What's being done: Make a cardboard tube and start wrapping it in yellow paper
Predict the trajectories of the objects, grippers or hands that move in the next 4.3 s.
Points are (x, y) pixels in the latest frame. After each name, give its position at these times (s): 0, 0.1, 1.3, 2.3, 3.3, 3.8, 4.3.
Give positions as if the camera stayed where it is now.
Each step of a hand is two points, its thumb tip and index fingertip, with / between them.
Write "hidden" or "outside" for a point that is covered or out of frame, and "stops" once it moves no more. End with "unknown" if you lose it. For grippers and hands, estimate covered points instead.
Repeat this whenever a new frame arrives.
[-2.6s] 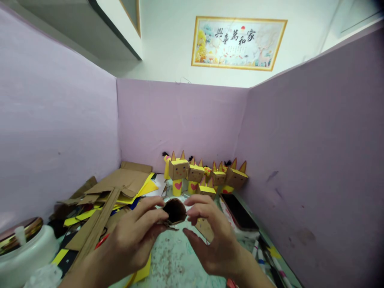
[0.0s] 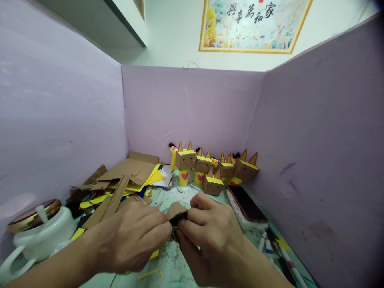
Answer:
rolled brown cardboard tube: (177, 216) (177, 216) (174, 213) (176, 217) (170, 195) (176, 233) (186, 241)
left hand: (156, 233)/(163, 244) (157, 234)/(163, 245) (155, 246)/(171, 248) (155, 235)/(168, 239) (129, 181)/(130, 182) (135, 214)/(125, 220) (141, 209)/(144, 208)
right hand: (186, 234)/(188, 248) (186, 236)/(189, 249) (180, 226)/(181, 235) (183, 226)/(185, 241) (197, 199)/(211, 161) (225, 286)/(222, 212) (215, 268)/(217, 250)

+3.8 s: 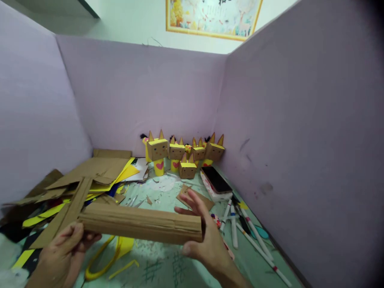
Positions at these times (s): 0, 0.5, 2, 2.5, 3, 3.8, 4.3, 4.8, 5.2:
rolled brown cardboard tube: (142, 224) (154, 229) (147, 246) (157, 235) (160, 204) (163, 233) (159, 251) (152, 230) (149, 230)
left hand: (94, 217)/(83, 227) (101, 210)/(107, 209) (111, 219)/(114, 217) (106, 224)/(98, 211) (129, 244)/(132, 227) unknown
right hand: (185, 259)/(188, 193) (180, 245)/(181, 228) (130, 282)/(154, 232) (144, 247)/(135, 232) (142, 237)/(124, 217) (149, 235)/(155, 223) (170, 205)/(177, 185) (127, 253)/(134, 225) (127, 263)/(134, 221)

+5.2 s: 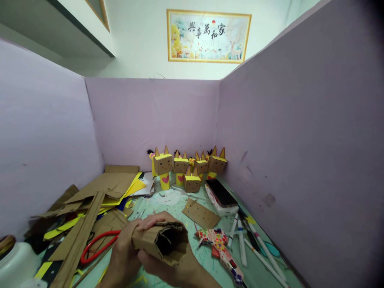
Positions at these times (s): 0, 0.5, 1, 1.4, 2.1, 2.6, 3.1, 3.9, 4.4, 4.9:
rolled brown cardboard tube: (157, 240) (153, 241) (152, 250) (163, 244) (167, 240) (166, 237) (164, 239) (158, 251) (155, 258) (161, 227)
left hand: (145, 239)/(145, 224) (135, 237)/(135, 223) (136, 240)/(136, 224) (156, 263)/(154, 229) (161, 233)/(172, 235) (159, 230)/(167, 233) (157, 238)/(162, 246) unknown
right hand: (140, 264)/(146, 227) (179, 236)/(173, 217) (176, 243)/(168, 237) (173, 239)/(163, 240) (177, 238)/(168, 234) (178, 237)/(172, 241) (178, 239)/(175, 249) (176, 279)/(172, 279) (153, 220)/(151, 228) (148, 242)/(150, 214)

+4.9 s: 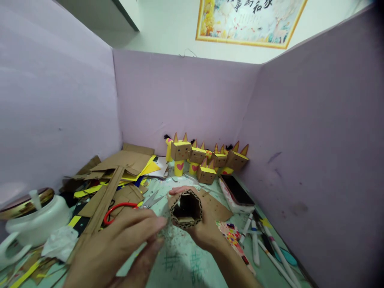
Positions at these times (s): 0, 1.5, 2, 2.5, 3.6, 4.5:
rolled brown cardboard tube: (185, 210) (184, 224) (184, 226) (183, 225) (202, 227) (193, 209)
right hand: (171, 221)/(176, 195) (203, 252)/(200, 257) (206, 258)/(200, 259) (199, 257)/(200, 228) (176, 246)/(190, 191) (230, 192)/(224, 179)

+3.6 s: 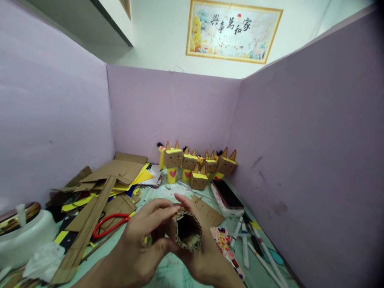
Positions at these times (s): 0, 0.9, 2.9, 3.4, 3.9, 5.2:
rolled brown cardboard tube: (187, 230) (181, 215) (226, 235) (218, 231) (191, 236) (225, 192)
scissors with red and yellow handles: (123, 222) (123, 222) (129, 222) (128, 226) (125, 232) (158, 231)
left hand: (169, 232)/(184, 211) (168, 220)/(164, 188) (137, 232)/(134, 223) unknown
right hand: (163, 251)/(177, 197) (214, 196)/(210, 184) (223, 204)/(208, 196) (223, 206)/(208, 199) (202, 229)/(188, 210) (233, 188)/(222, 184)

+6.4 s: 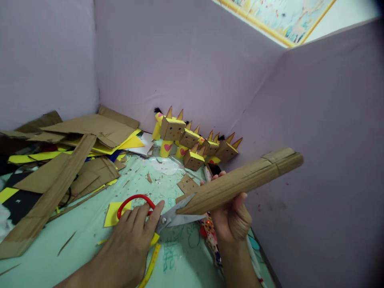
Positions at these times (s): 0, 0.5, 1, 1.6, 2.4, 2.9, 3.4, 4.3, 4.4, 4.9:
rolled brown cardboard tube: (241, 181) (234, 182) (235, 183) (231, 183) (226, 185) (221, 188) (217, 189) (214, 190) stops
scissors with red and yellow handles: (157, 225) (157, 225) (154, 227) (157, 224) (157, 217) (159, 222) (159, 222) (159, 221) (159, 221) (161, 217)
left hand: (137, 241)/(162, 205) (139, 235)/(161, 213) (133, 236)/(159, 217) (140, 225)/(165, 203) (147, 218)/(166, 196) (137, 228)/(170, 197) unknown
right hand: (246, 191)/(228, 176) (244, 189)/(226, 178) (242, 189)/(225, 176) (234, 194)/(218, 179) (230, 195)/(215, 181) (227, 196)/(215, 183) (224, 195)/(214, 184) (217, 197)/(207, 186) (216, 196)/(208, 186) (208, 202)/(202, 189)

